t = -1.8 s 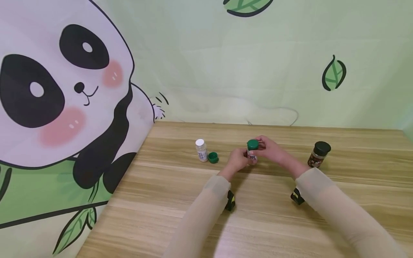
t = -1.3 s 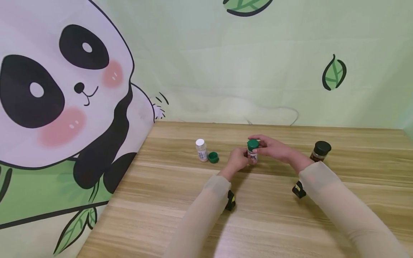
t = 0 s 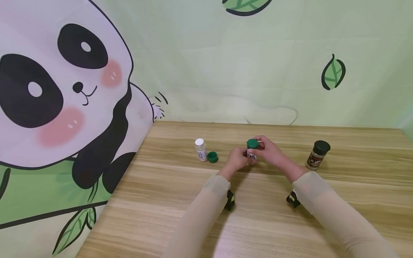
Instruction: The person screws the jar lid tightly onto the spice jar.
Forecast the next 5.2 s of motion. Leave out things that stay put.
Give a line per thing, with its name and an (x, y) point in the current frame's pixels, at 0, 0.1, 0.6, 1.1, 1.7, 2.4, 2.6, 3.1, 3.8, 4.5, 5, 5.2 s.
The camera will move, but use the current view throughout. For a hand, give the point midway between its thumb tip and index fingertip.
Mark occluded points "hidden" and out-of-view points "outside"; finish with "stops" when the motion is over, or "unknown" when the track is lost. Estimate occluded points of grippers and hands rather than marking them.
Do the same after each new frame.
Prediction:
left hand: (248, 155) (249, 155) (248, 156) (248, 156) (248, 155) (249, 156) (249, 156) (249, 156) (246, 153) (239, 150) (237, 153) (235, 155)
right hand: (244, 143) (244, 143) (245, 143) (245, 144) (245, 145) (245, 144) (245, 144) (245, 145) (248, 145) (259, 143) (260, 150) (258, 152)

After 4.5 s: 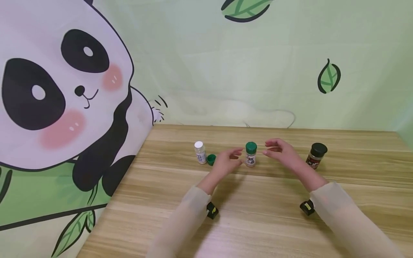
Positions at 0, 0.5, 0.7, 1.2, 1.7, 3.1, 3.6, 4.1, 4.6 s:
left hand: (238, 153) (236, 155) (234, 157) (223, 161) (213, 161) (191, 148) (193, 146) (197, 147) (200, 149)
right hand: (257, 145) (258, 152) (257, 154) (249, 160) (238, 161) (215, 151) (211, 150) (210, 153) (210, 156)

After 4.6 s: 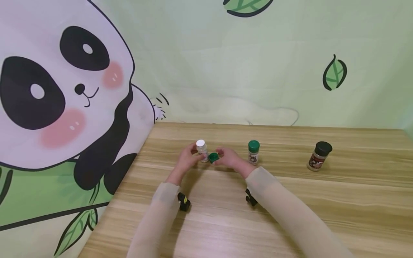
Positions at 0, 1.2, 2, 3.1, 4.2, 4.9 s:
green jar lid: (214, 157) (214, 156) (214, 147) (210, 144) (209, 141) (204, 139)
right hand: (212, 154) (211, 154) (211, 147) (207, 144) (205, 141) (200, 140)

